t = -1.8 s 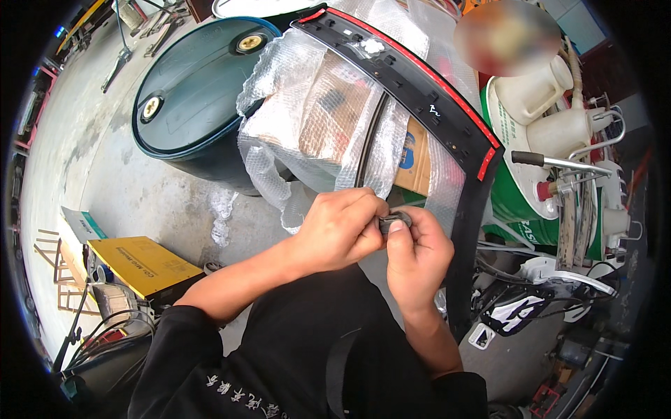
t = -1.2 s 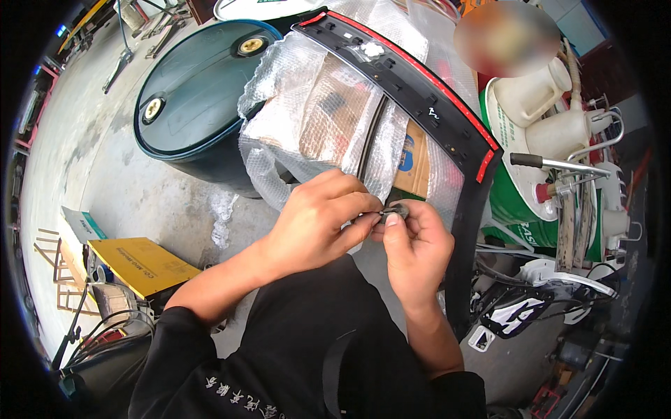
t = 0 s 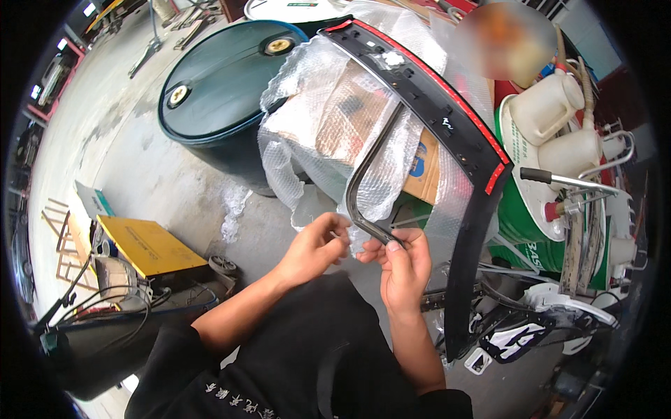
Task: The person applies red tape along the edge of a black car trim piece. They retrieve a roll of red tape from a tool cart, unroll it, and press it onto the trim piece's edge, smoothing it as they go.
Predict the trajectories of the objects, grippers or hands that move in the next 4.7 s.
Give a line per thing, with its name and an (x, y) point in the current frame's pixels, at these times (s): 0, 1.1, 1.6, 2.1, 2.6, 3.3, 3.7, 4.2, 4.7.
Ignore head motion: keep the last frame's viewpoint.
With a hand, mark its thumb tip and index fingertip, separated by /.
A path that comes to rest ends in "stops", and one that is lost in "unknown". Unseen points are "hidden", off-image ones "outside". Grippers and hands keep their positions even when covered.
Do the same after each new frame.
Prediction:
long narrow black trim strip: (363, 170) (353, 173) (356, 168) (358, 174) (348, 184) (350, 184) (344, 186) (350, 189) (343, 198)
left hand: (346, 229)/(350, 235) (322, 264)/(319, 252) (319, 260)/(316, 255) (311, 268)/(308, 262) (307, 284)/(307, 277) (307, 279)/(307, 273) (309, 285)/(309, 277) (308, 286)/(307, 280) (310, 290)/(309, 283)
right hand: (390, 242)/(393, 233) (328, 254)/(332, 256) (332, 252)/(334, 255) (321, 262)/(321, 264) (321, 268)/(327, 273) (318, 271)/(318, 275) (325, 269)/(321, 276) (323, 280)/(315, 279) (328, 278)/(322, 284)

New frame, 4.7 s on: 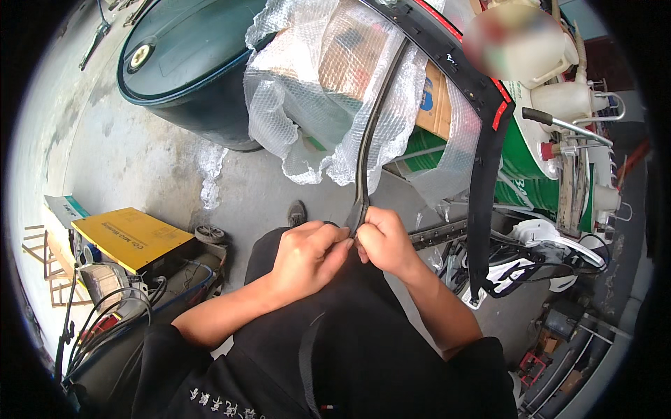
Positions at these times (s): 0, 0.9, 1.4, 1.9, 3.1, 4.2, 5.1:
long narrow black trim strip: (368, 134) (366, 135) (373, 131) (377, 122) (385, 117) (380, 122) (380, 131)
left hand: (345, 244)/(343, 237) (343, 242)/(339, 237) (339, 228)/(334, 221) (345, 227)/(340, 218) (346, 228)/(343, 229) (344, 230)/(338, 220) (338, 240)/(338, 234)
right hand: (359, 227)/(353, 235) (356, 227)/(349, 235) (363, 227)/(364, 226) (358, 222)/(363, 221) (397, 203)/(402, 215) (356, 226)/(361, 227) (350, 241)/(356, 236)

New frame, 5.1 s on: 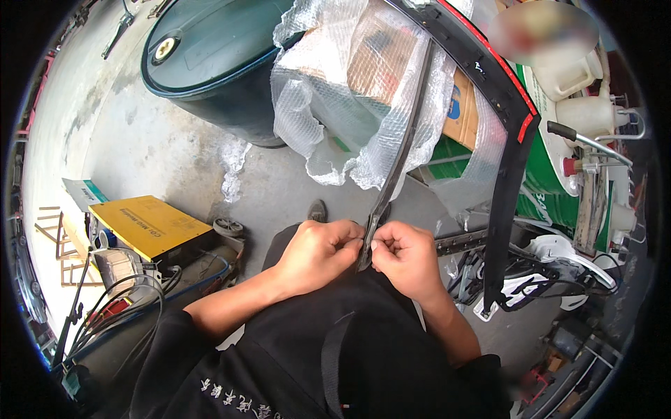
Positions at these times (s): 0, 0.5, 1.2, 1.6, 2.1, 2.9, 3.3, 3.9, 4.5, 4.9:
left hand: (359, 245)/(359, 240) (360, 246)/(359, 240) (363, 240)/(364, 231) (364, 223)/(361, 220) (363, 229)/(367, 218) (364, 226)/(362, 223) (360, 223)/(358, 219) (362, 230)/(362, 218) (357, 215)/(355, 209) (364, 225)/(360, 214)
right hand: (371, 247)/(377, 242) (372, 242)/(378, 243) (374, 236)/(379, 237) (362, 244)/(374, 223) (368, 239)/(379, 224) (379, 239)/(381, 231) stops

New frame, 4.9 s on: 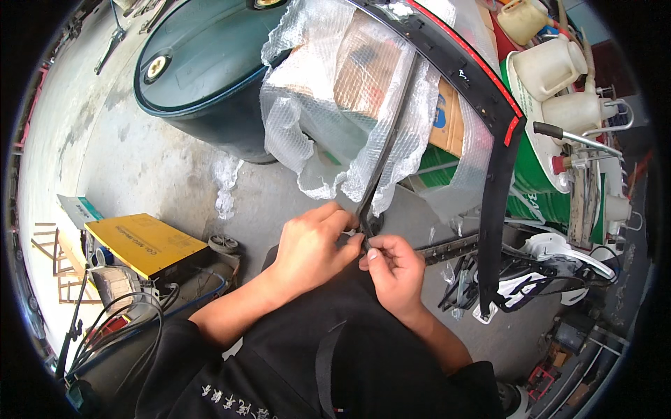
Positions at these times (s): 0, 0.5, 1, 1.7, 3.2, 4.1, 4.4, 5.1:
left hand: (355, 237)/(350, 227) (346, 220)/(344, 217) (332, 220)/(335, 214) (360, 239)/(358, 231) (354, 233)/(351, 231) (352, 225)/(349, 221) (341, 213)/(338, 211) (356, 227)/(351, 228)
right hand: (372, 250)/(370, 244) (376, 249)/(374, 243) (382, 247)/(376, 240) (372, 249)/(371, 242) (371, 245)/(372, 238) (374, 238)/(370, 229) (378, 238)/(373, 228) (370, 236)/(370, 232)

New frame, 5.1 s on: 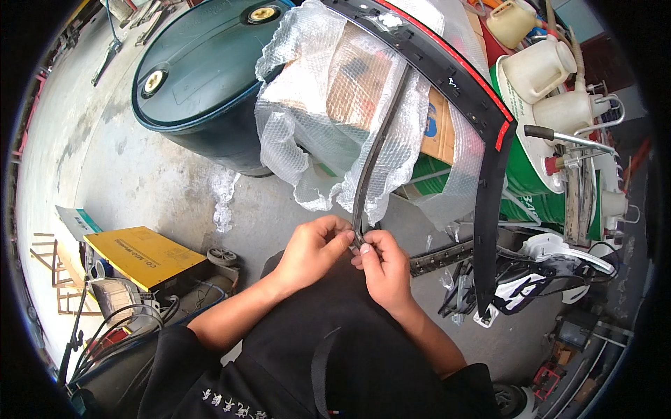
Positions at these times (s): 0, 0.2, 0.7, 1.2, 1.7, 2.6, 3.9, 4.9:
long narrow black trim strip: (373, 152) (372, 153) (373, 152) (370, 149) (372, 148) (380, 143) (390, 150) (375, 148)
left hand: (351, 237)/(346, 238) (353, 242)/(353, 234) (351, 241)/(350, 236) (355, 242)/(350, 238) (343, 225)/(340, 223) (357, 242)/(352, 237) (349, 243)/(348, 238) (350, 229)/(347, 229)

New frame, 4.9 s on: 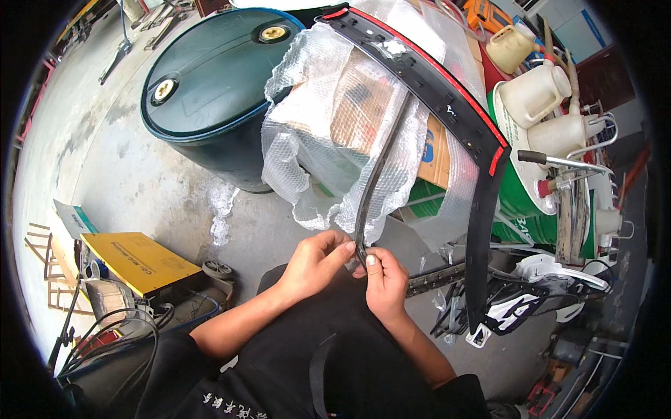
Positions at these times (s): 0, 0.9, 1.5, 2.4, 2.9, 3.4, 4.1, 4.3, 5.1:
left hand: (349, 247)/(346, 248) (352, 260)/(352, 252) (350, 267)/(349, 263) (351, 256)/(345, 257) (322, 236)/(332, 244) (370, 247)/(364, 263) (382, 263)/(369, 271) (378, 259)/(381, 261) (378, 257)/(379, 264)
right hand: (368, 255)/(365, 255) (364, 259)/(364, 259) (363, 267)/(363, 260) (364, 263)/(365, 258) (370, 253)/(363, 253) (373, 254)/(370, 255) (388, 267)/(388, 267) stops

